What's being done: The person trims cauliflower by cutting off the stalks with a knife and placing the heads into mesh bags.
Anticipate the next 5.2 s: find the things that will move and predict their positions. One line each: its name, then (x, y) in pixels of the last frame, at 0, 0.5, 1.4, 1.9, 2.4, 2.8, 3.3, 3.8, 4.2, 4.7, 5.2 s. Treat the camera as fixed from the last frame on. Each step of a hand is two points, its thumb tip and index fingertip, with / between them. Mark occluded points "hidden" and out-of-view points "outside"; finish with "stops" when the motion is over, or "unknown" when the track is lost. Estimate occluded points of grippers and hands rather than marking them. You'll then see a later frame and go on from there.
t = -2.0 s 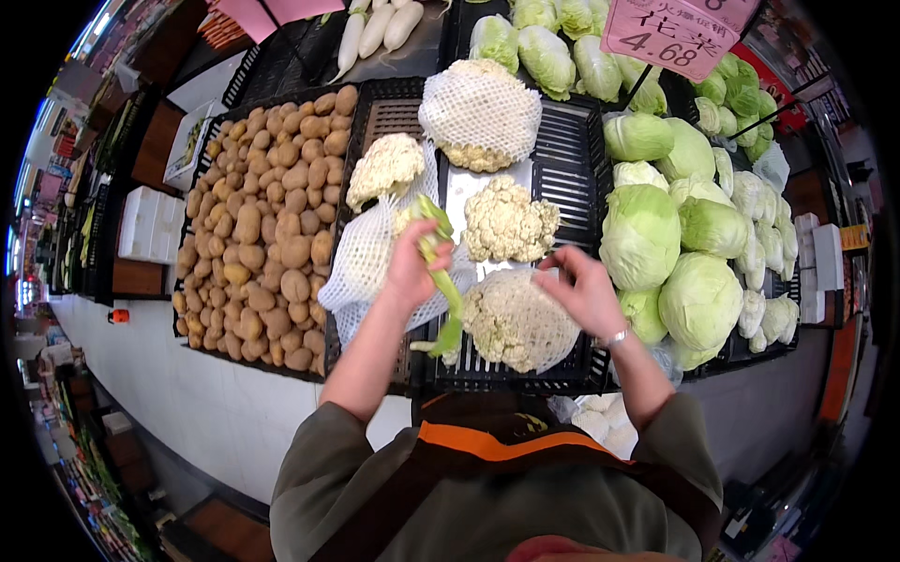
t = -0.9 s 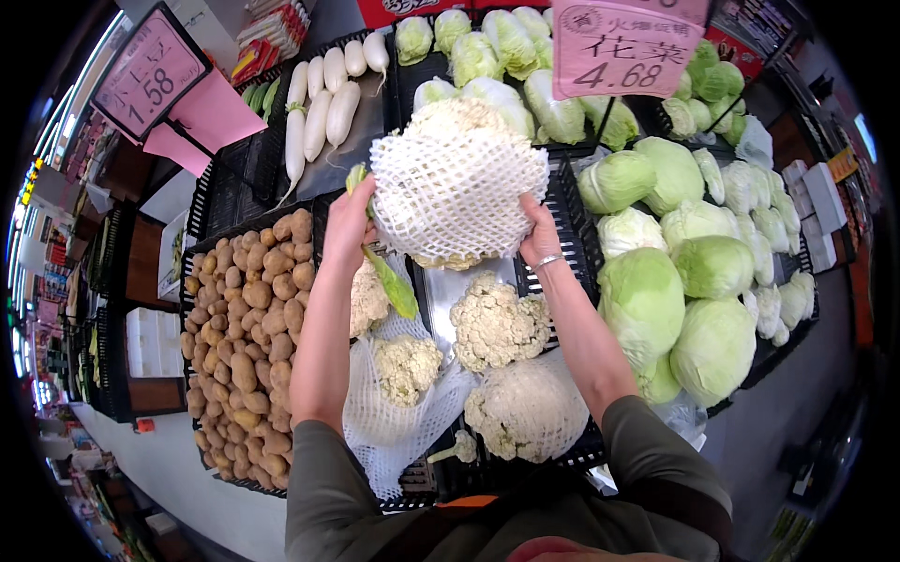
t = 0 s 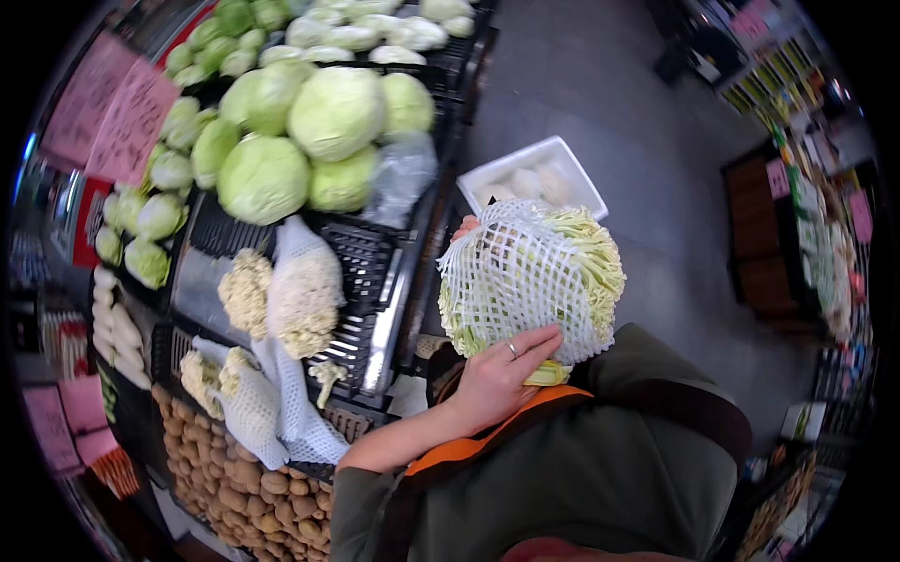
large cauliflower in white foam net: (530, 285) (694, 340) (754, 226) (729, 119) (664, 31) outside outside outside outside outside outside
green cauliflower leaf stalk: (546, 374) (684, 321) (691, 156) (622, 118) (578, 73) (536, 2) outside outside hidden hidden hidden
small dark knife: (491, 202) (686, 268) (751, 200) (710, 89) (639, 12) outside outside hidden hidden hidden hidden
left hand: (541, 374)/(560, 339) (697, 282)/(692, 287) (684, 123)/(690, 129) (603, 101)/(608, 102) (554, 66)/(561, 64) outside outside outside outside outside outside
right hand: (590, 243)/(555, 231) (720, 310)/(705, 290) (755, 211)/(744, 196) (716, 98)/(704, 90) (643, 14)/(632, 11) outside outside outside outside outside outside

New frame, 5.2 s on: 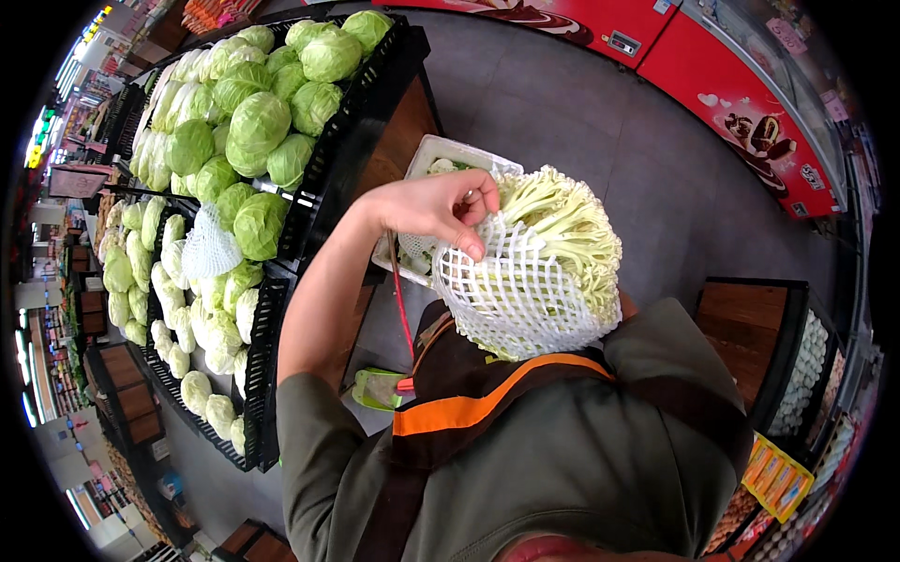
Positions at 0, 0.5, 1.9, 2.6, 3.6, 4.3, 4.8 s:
large cauliflower in white foam net: (529, 263) (508, 264) (534, 205) (508, 224) (507, 243) (501, 248) (497, 250)
small dark knife: hidden hidden hidden (564, 108) (449, 125) (463, 214) (461, 213)
left hand: (481, 264)/(491, 221) (455, 244)/(433, 219) (490, 224)/(471, 207) (497, 223)/(465, 232) (498, 247)/(464, 260) (493, 242)/(467, 261) (490, 246)/(464, 260)
right hand: (511, 188)/(496, 202) (498, 183)/(483, 197) (496, 159)/(487, 178) (541, 117)/(556, 134) (448, 148)/(459, 153) (482, 214)/(487, 202) (475, 213)/(474, 203)

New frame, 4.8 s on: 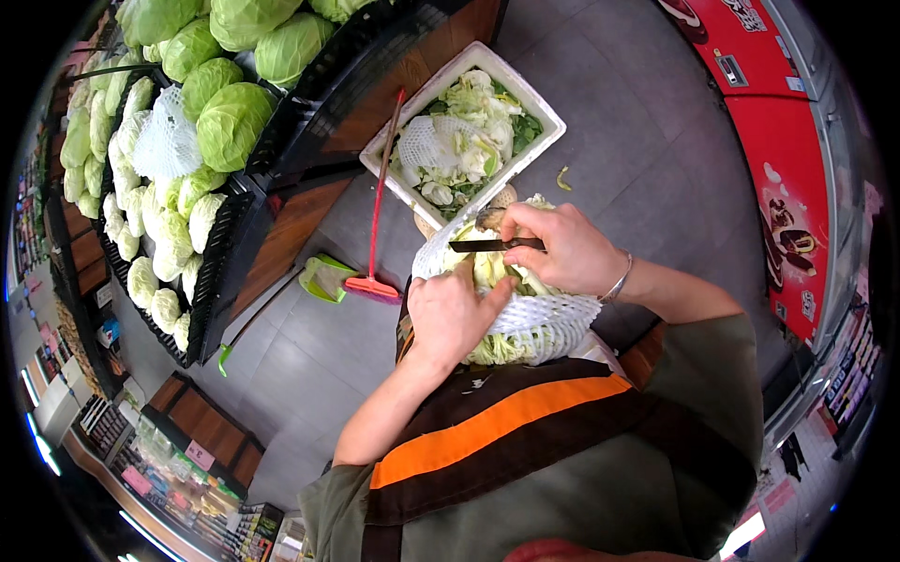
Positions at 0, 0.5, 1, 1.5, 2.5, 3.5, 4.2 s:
small dark knife: (495, 244) (503, 235) (514, 207) (518, 225) (534, 182) (479, 263) (452, 231)
left hand: (509, 286)/(471, 279) (514, 284)/(479, 277) (506, 290)/(469, 273) (518, 295)/(482, 275) (498, 307)/(464, 282) (536, 306)/(495, 288) (528, 296)/(491, 288)
right hand: (513, 256)/(517, 237) (525, 239)/(537, 232) (537, 216)/(550, 216) (532, 227)/(549, 227) (549, 194)/(561, 198) (503, 271)/(505, 243) (489, 228)/(502, 221)

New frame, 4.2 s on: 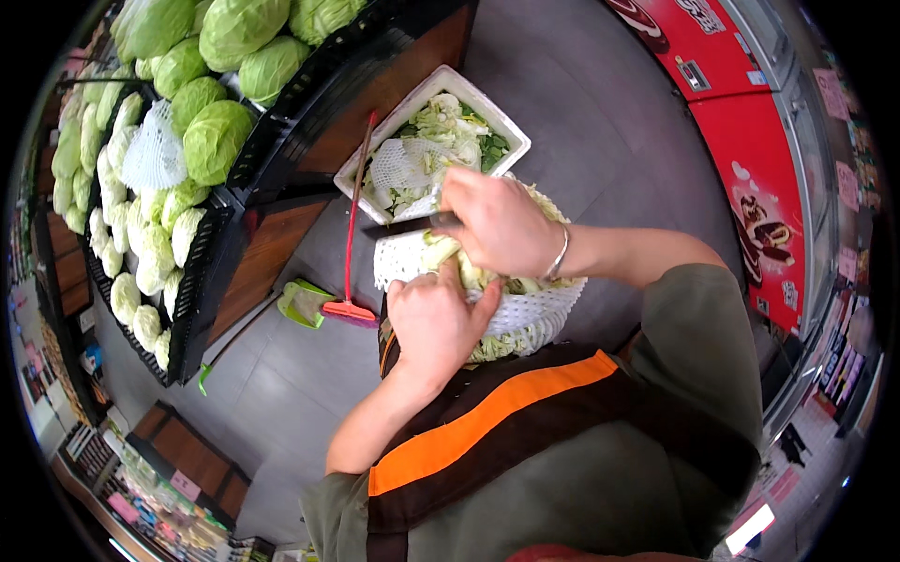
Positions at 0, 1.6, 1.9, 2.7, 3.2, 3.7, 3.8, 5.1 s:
large cauliflower in white foam net: (492, 278) (468, 251) (398, 228) (347, 260) (330, 284) (329, 297) (330, 300) (319, 287)
small dark knife: (413, 225) (593, 151) (559, 163) (419, 222) (457, 204) (465, 200) (462, 207) (502, 128)
left hand: (491, 286)/(454, 281) (417, 279)/(409, 271) (338, 240)/(355, 230) (292, 286)/(306, 269) (279, 313)/(289, 299) (276, 334)/(282, 316) (275, 339)/(279, 320) (282, 281)/(313, 241)
right hand: (448, 220)/(459, 213) (586, 155)/(589, 179) (581, 148)/(566, 169) (452, 232)/(468, 226) (478, 212)/(486, 216) (490, 210)/(500, 208) (483, 220)/(492, 217) (492, 144)/(484, 152)

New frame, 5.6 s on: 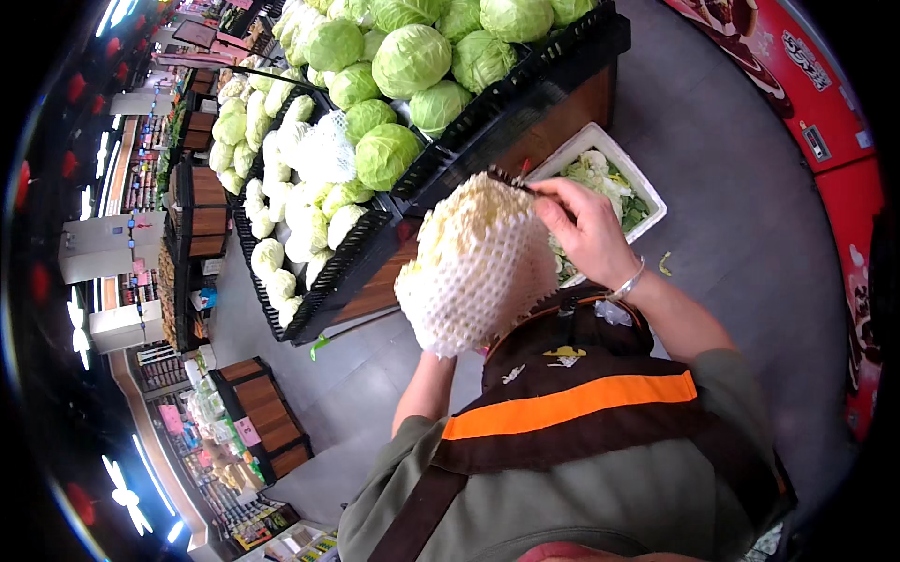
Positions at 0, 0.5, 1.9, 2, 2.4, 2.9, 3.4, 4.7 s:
large cauliflower in white foam net: (478, 263) (487, 228) (502, 244) (511, 248) (544, 268) (542, 275) (540, 291) (552, 294)
small dark knife: (517, 185) (558, 189) hidden hidden hidden hidden hidden (569, 166)
left hand: (440, 259)/(471, 236) (455, 242)/(489, 227) (480, 262)/(510, 251) (487, 270)/(515, 262) (497, 297)/(515, 296) (454, 273)/(476, 251) (520, 381)/(520, 285) (470, 289)/(467, 281)
right hand: (540, 204)/(538, 193) (543, 205)/(554, 196) (523, 134)/(523, 155) (543, 133)/(513, 168) (575, 178)/(551, 188) (574, 188)/(547, 196) (562, 201)/(532, 213) (590, 196)/(554, 200)

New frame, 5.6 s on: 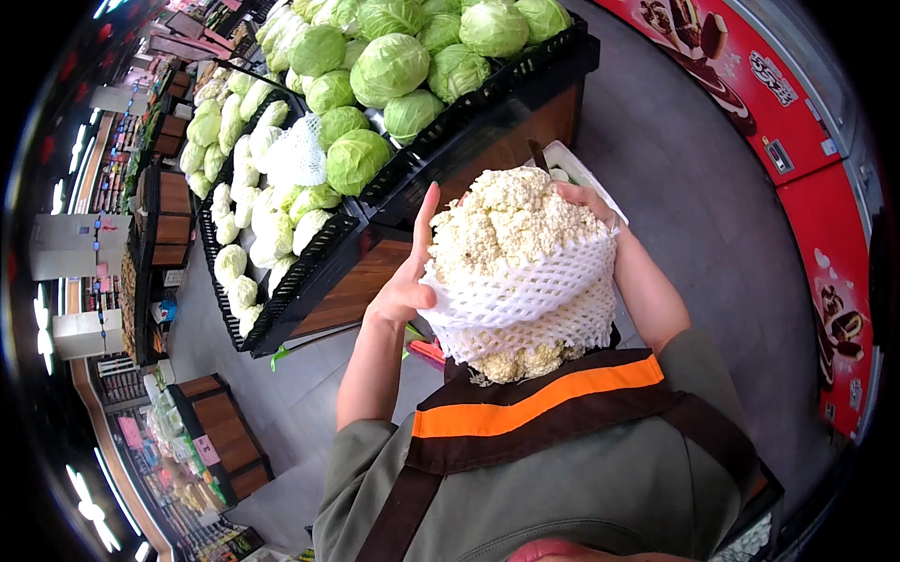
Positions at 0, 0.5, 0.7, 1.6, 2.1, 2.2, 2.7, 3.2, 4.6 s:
large cauliflower in white foam net: (520, 273) (524, 275) (525, 275) (514, 282) (507, 283) (507, 284) (508, 284) (507, 286) hidden
small dark knife: (539, 157) (545, 163) (550, 165) (524, 178) (491, 264) (488, 267) (493, 262) (512, 253) (507, 273)
left hand: (432, 301)/(439, 192) (443, 312)/(471, 237) (450, 309)/(477, 238) (465, 317)/(473, 231) (472, 315)/(474, 228) (473, 316)/(475, 227) (474, 318)/(476, 228) (481, 320)/(479, 228) unknown
right hand: (557, 185)/(519, 192) (556, 188)/(531, 196) (565, 183)/(537, 194) (547, 182)/(547, 171) (515, 266)/(534, 260) (512, 267)/(532, 263) (513, 262)/(536, 257) (520, 258)/(545, 251) (523, 271)/(543, 265)

